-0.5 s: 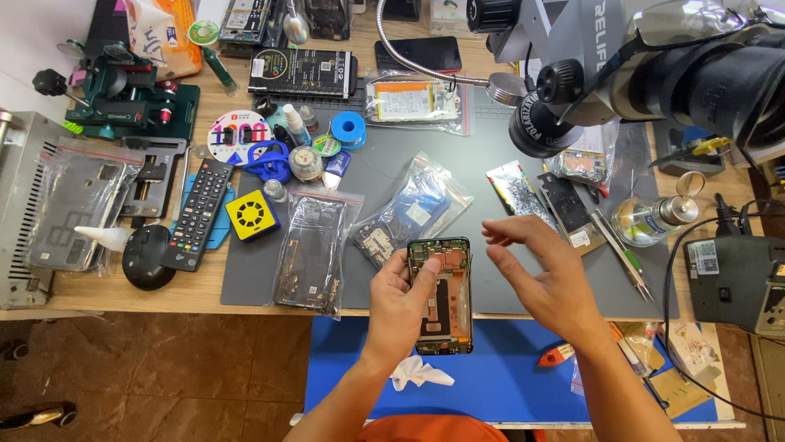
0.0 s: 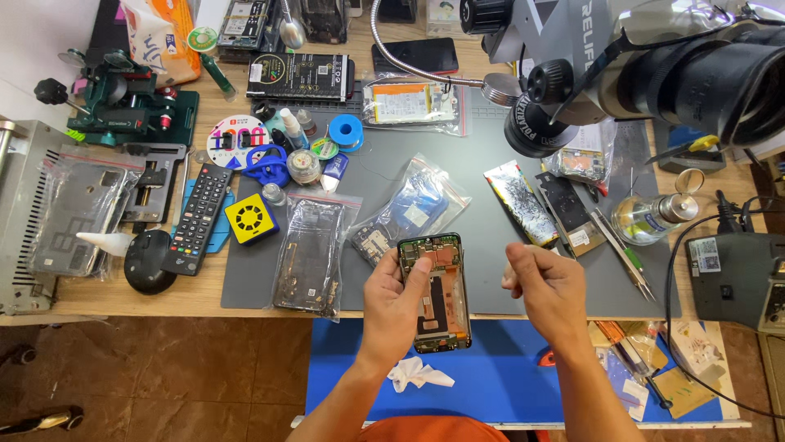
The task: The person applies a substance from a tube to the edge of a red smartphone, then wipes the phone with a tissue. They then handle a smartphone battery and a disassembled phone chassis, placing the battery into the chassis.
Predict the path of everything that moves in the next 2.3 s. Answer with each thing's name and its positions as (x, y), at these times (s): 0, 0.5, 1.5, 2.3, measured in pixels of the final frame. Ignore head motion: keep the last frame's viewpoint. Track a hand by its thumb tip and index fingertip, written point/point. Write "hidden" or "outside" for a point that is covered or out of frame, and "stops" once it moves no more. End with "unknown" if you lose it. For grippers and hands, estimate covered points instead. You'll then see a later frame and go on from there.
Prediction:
right hand: (507, 250)/(508, 285) (466, 270)/(461, 242) (451, 271)/(450, 230) (450, 273)/(443, 231)

